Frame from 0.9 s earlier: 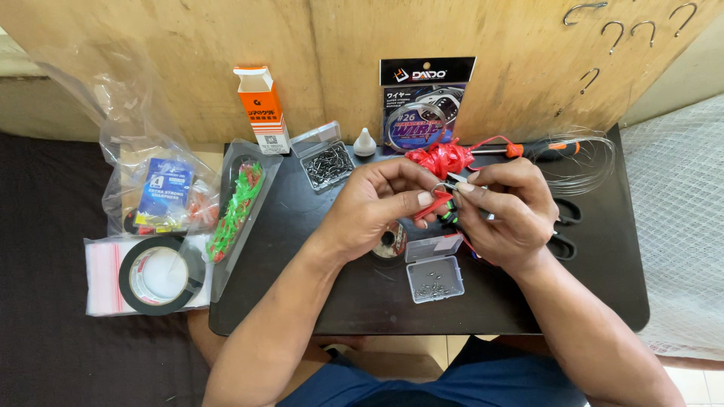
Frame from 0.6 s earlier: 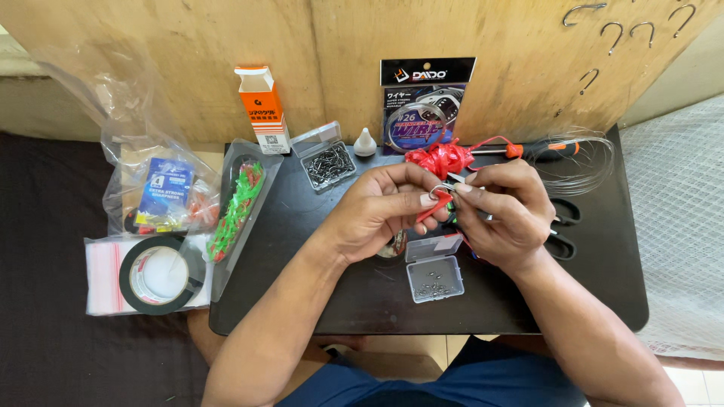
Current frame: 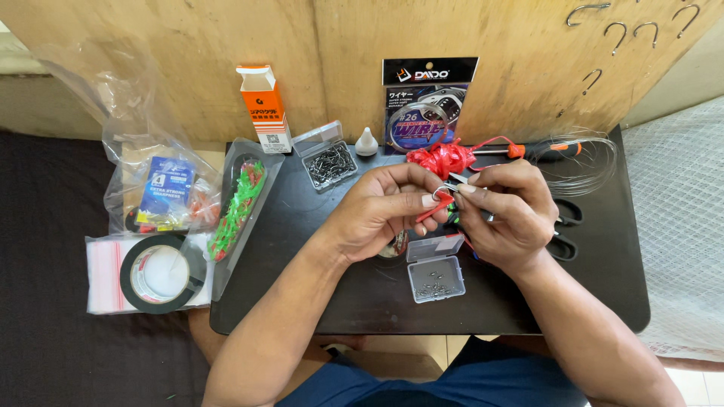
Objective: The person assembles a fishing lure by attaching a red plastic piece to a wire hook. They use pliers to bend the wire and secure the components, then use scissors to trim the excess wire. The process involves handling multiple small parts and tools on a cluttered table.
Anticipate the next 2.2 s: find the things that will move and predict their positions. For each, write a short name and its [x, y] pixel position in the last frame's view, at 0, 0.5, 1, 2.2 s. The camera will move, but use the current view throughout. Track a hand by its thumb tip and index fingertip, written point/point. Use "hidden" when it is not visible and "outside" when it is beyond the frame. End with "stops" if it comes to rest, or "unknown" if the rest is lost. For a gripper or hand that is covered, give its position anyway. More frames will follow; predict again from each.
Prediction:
fishing hook with red plastic piece: [437, 202] [433, 201] [430, 198] [420, 183]
left hand: [436, 199]/[444, 187] [430, 197]/[439, 185] [424, 195]/[436, 176] [429, 189]/[424, 172]

